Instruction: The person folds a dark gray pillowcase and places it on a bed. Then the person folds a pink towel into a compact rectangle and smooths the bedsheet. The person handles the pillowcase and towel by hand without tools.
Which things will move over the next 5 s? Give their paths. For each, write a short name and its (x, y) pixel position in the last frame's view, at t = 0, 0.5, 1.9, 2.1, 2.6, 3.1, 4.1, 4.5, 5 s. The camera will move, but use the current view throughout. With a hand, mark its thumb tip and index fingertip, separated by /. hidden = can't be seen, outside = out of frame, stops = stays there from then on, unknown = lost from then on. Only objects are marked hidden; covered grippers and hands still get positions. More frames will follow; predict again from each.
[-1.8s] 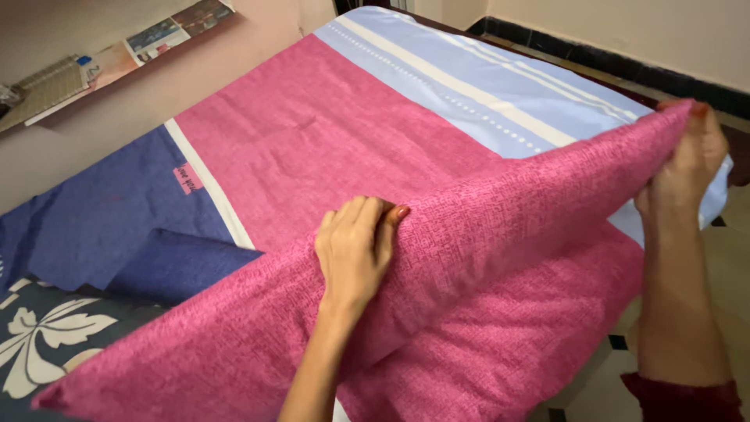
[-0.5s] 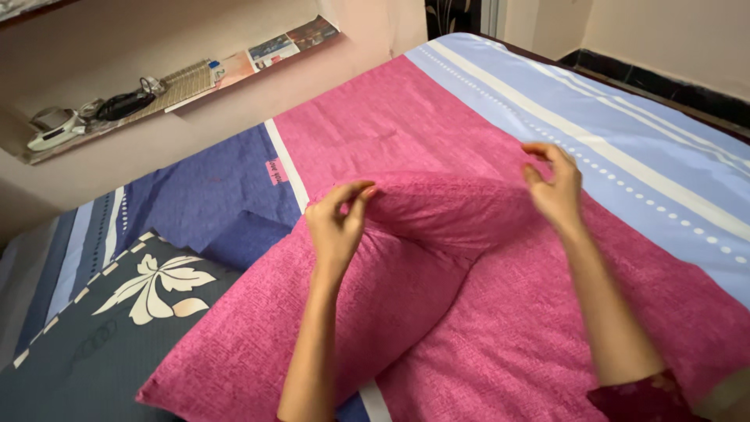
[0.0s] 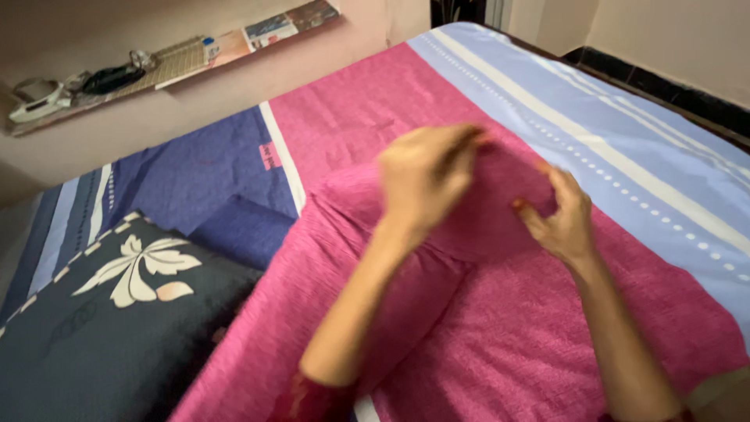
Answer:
pink pillow: (375, 264) (454, 271) (402, 318) (390, 314) (451, 263) (439, 258) (474, 270) (485, 249) outside
left hand: (471, 142)/(477, 130) (437, 272)/(395, 268) (308, 311)/(297, 307) (295, 305)/(286, 305) (347, 307)/(306, 280) (330, 333)/(305, 332) outside (271, 369)/(240, 326) outside
right hand: (517, 197)/(535, 171) (643, 45)/(633, 44) (501, 215)/(506, 216) (480, 233)/(485, 229) (446, 221)/(452, 220) (405, 243)/(411, 241) (464, 297)/(425, 215) (533, 216)/(529, 182) outside

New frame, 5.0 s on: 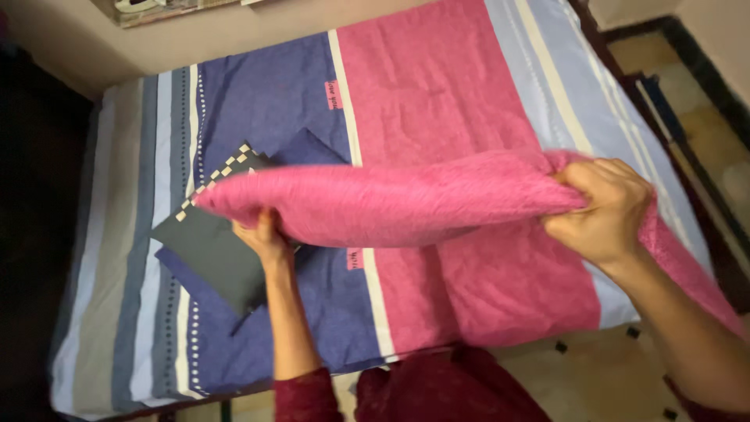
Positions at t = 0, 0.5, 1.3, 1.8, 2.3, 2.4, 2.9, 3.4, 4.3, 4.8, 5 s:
pink pillow: (451, 202) (469, 180) (435, 204) (417, 201) (445, 174) (450, 175) (461, 161) (484, 171) (538, 155) (556, 142) (571, 141)
left hand: (267, 206)/(251, 185) (527, 158)/(490, 163) (366, 186)/(364, 207) (427, 248)/(428, 254) (400, 200)/(403, 201) (394, 192)/(399, 192) (299, 174)/(327, 177) (334, 187)/(331, 176) (414, 117)/(415, 112) (443, 64)/(443, 59) (388, 39)/(388, 33)
right hand: (550, 195)/(561, 188) (556, 198)/(563, 135) (498, 153)/(504, 146) (476, 222)/(491, 216) (510, 198)/(554, 161) (524, 184)/(545, 150) (617, 11)/(614, 41) (632, 49)/(646, 81) (717, 126)/(711, 108) (748, 112)/outside outside

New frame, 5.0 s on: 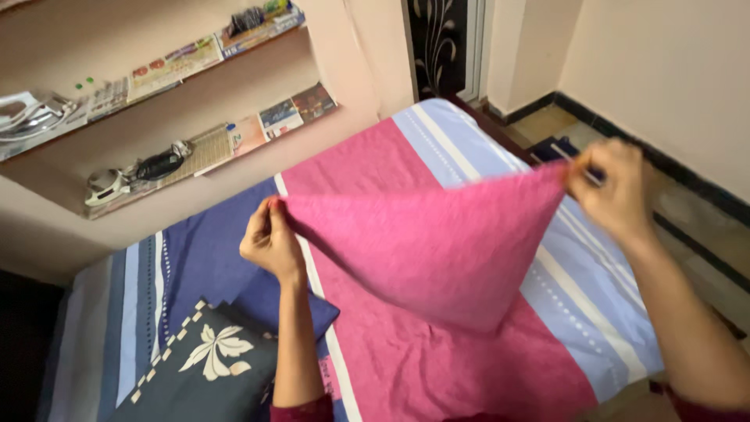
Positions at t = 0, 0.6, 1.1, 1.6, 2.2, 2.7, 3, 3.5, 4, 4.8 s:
pink pillow: (439, 244) (369, 274) (352, 292) (346, 282) (380, 279) (376, 281) (382, 280) (383, 284) (396, 286) (425, 276)
left hand: (274, 201)/(274, 197) (211, 247)/(215, 245) (251, 269)/(250, 264) (141, 296)/(148, 292) (233, 285)/(223, 281) (369, 252)/(364, 247) (351, 252)/(351, 248) (354, 240)/(351, 241) (384, 249)/(386, 245) (296, 262)/(287, 253)
right hand: (559, 180)/(571, 184) (507, 179)/(517, 181) (468, 222)/(468, 199) (440, 172)/(449, 177) (430, 199)/(441, 203) (422, 215)/(422, 215) (423, 222)/(422, 231) (424, 242)/(434, 240) (447, 218)/(451, 223) (533, 207)/(537, 222)

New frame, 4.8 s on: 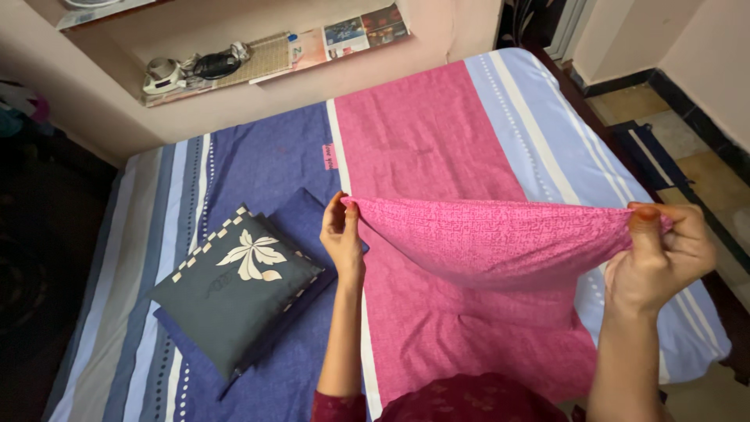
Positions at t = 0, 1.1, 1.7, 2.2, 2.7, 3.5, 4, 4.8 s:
pink pillow: (486, 249) (442, 268) (455, 266) (474, 301) (484, 307) (485, 270) (461, 283) (472, 278)
left hand: (351, 204)/(343, 193) (485, 199)/(487, 188) (393, 286)/(382, 246) (463, 300)/(459, 282) (433, 306)/(424, 268) (334, 259)/(347, 251) (335, 257)/(337, 251) (439, 271)/(449, 243)
right hand: (639, 204)/(637, 221) (472, 226)/(476, 200) (527, 252)/(546, 238) (594, 293)/(602, 274) (488, 300)/(483, 277) (472, 271)/(496, 252) (457, 265)/(463, 249) (523, 272)/(529, 267)

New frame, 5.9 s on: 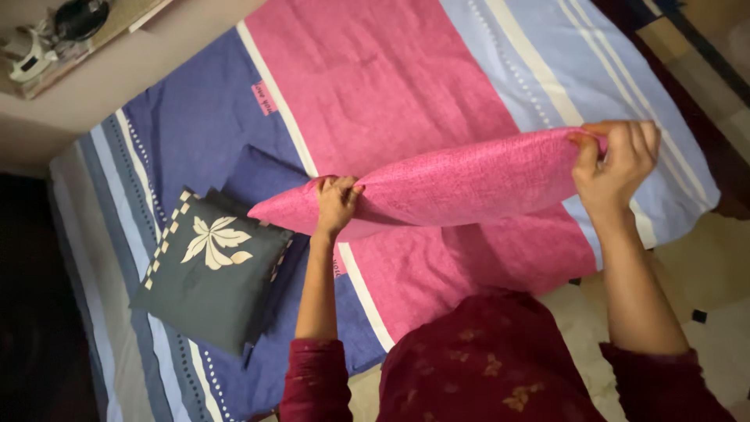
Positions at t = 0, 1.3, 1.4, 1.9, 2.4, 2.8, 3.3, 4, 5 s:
pink pillow: (439, 188) (441, 142) (426, 108) (317, 99) (295, 129) (261, 129) (259, 95) (307, 163) (317, 186)
left hand: (361, 186)/(358, 185) (417, 168)/(393, 125) (388, 147)/(370, 120) (307, 131)/(262, 115) (270, 196)/(220, 170) (171, 191)/(113, 162) (138, 165)/(80, 158) (187, 187)/(145, 170) (157, 208)/(162, 199)
right hand: (580, 132)/(588, 145) (414, 152)/(402, 145) (389, 131)/(372, 125) (565, 49)/(580, 34) (410, 64)/(404, 49) (392, 65)/(381, 41) (352, 71)/(368, 10) (384, 110)/(386, 47) (438, 79)/(426, 60)

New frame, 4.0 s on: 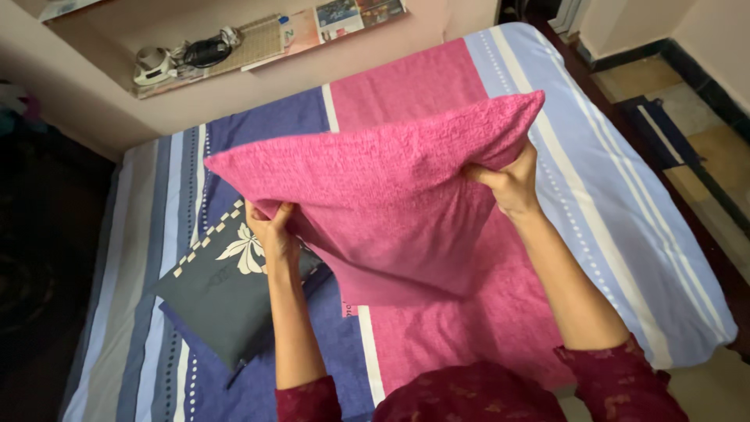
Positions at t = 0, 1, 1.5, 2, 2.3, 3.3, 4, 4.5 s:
pink pillow: (393, 199) (395, 219) (394, 230) (408, 222) (394, 228) (338, 244) (248, 275) (273, 240)
left hand: (292, 198)/(264, 179) (265, 208)/(269, 204) (257, 200)/(263, 197) (325, 187)/(282, 157) (418, 207)/(374, 207) (214, 235)/(221, 279) (70, 339)/(101, 365) (234, 317)/(209, 325)
right hand: (465, 171)/(477, 128) (511, 158)/(503, 143) (519, 161)/(517, 168) (485, 158)/(499, 169) (453, 164)/(465, 172) (433, 247)/(447, 220) (292, 240)/(291, 215) (242, 268)/(244, 243)

